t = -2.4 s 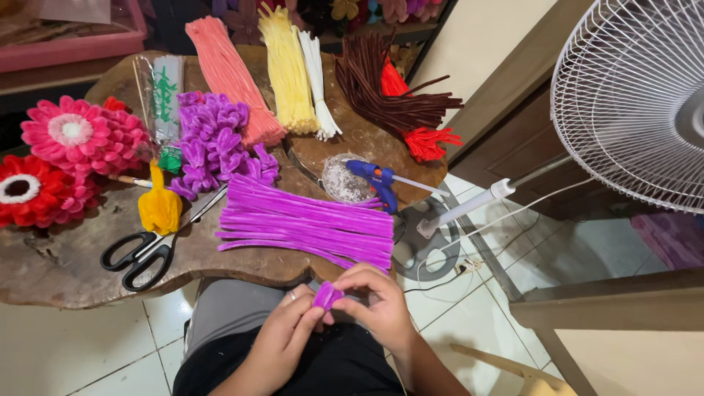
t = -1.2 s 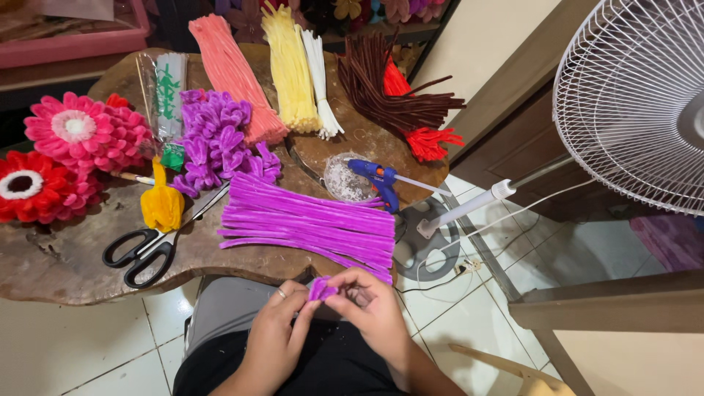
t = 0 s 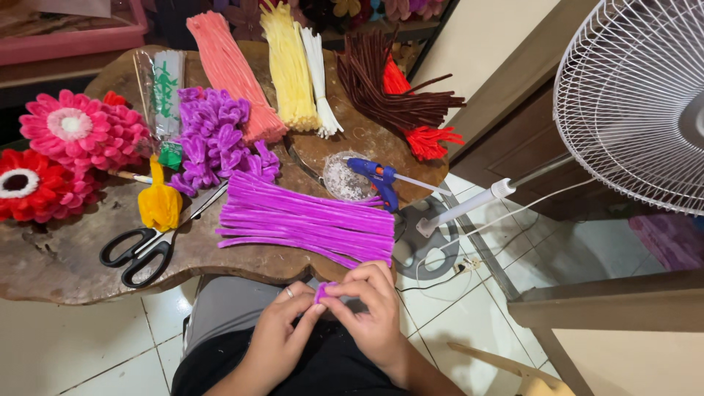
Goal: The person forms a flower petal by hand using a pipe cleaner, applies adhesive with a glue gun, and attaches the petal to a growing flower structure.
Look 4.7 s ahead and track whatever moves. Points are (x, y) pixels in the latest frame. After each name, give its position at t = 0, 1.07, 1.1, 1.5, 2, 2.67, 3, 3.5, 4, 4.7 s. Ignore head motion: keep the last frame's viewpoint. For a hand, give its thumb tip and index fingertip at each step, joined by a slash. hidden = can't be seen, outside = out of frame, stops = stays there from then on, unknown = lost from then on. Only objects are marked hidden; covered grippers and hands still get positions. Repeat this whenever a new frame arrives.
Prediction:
right hand: (321, 295)/(328, 289) (323, 295)/(326, 294) (323, 295)/(327, 295) (329, 292)/(325, 287) (322, 290)/(320, 289) (323, 300)/(329, 300) (328, 299)/(333, 289) (330, 302)/(327, 293) (318, 309)/(324, 293) (342, 295)/(317, 289)

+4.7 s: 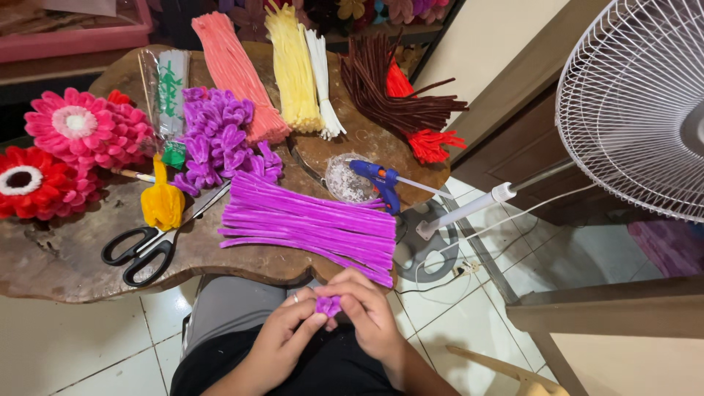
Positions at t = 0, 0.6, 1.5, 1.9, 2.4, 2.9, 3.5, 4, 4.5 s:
purple pipe cleaner petal: (328, 305) (325, 298) (317, 284) (316, 282) (323, 295) (324, 303) (219, 234) (175, 144) hidden
left hand: (324, 314)/(334, 328) (316, 312)/(316, 322) (308, 298)/(309, 300) (309, 297)/(310, 297) (316, 307)/(313, 304) (323, 316)/(307, 327) (223, 239)/(219, 234) (177, 155)/(156, 132) (171, 133)/(182, 131)
right hand: (344, 297)/(319, 290) (340, 297)/(328, 286) (321, 299)/(328, 267) (320, 294)/(331, 275) (324, 303)/(326, 284) (328, 306)/(325, 287) (355, 294)/(366, 299) (363, 284)/(372, 289) (365, 286)/(362, 299)

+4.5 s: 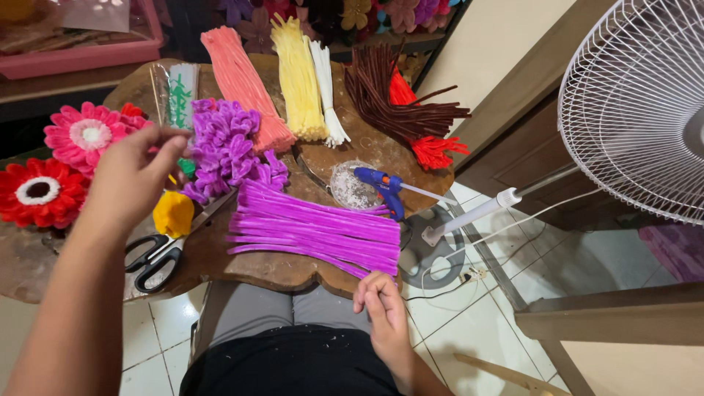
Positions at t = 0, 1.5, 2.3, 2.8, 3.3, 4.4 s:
left hand: (182, 143)/(193, 142) outside (300, 271)/(340, 261) (315, 244)/(355, 253) (393, 334)/(410, 343) (351, 358)/(345, 354)
right hand: (370, 292)/(367, 304) (231, 136)/(225, 116) (354, 234)/(304, 250) (358, 239)/(325, 250) (398, 270)/(368, 302) (372, 326)/(359, 307)

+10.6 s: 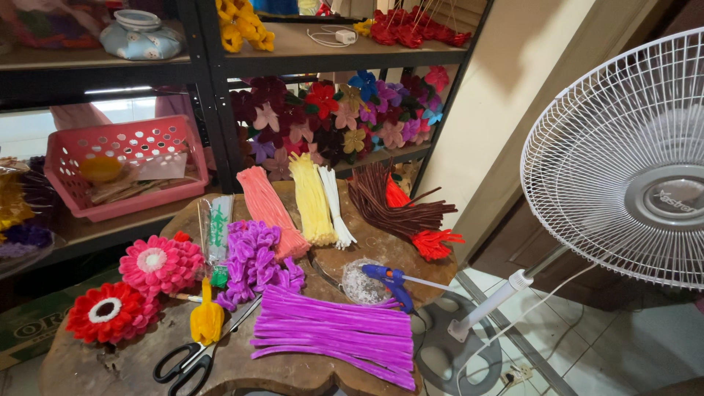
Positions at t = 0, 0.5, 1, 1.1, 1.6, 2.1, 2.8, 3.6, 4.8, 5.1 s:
long purple pipe cleaner: hidden hidden hidden hidden hidden hidden hidden outside outside (349, 373)

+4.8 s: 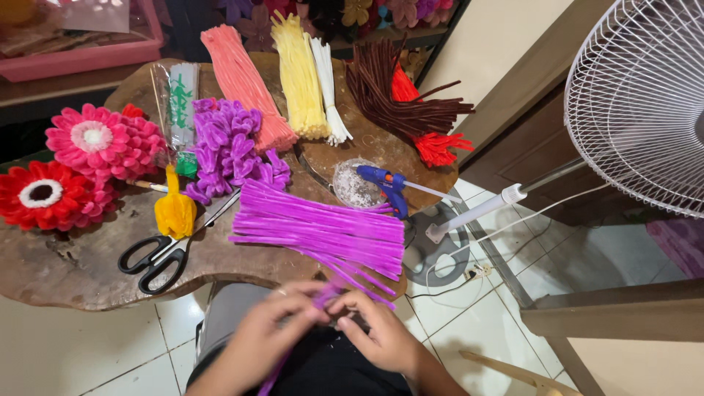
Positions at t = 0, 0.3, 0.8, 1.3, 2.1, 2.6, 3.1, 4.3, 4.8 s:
long purple pipe cleaner: (311, 309) (340, 279) (490, 267) (313, 294) (316, 364) (310, 369) (322, 315) (316, 359) (347, 357)
left hand: (318, 315)/(329, 322) (326, 304)/(335, 318) (236, 351)/(234, 319) (272, 268)/(299, 273) (308, 300)/(325, 273) (330, 308)/(337, 306) (348, 323)/(341, 325) (305, 294)/(317, 295) (332, 310)/(333, 324)
right hand: (341, 321)/(333, 313) (363, 298)/(342, 265) (535, 254)/(511, 252) (368, 316)/(336, 316) (346, 330)/(341, 298) (346, 313)/(348, 299) (351, 303)/(356, 286) (343, 311)/(346, 304) (356, 298)/(365, 289)

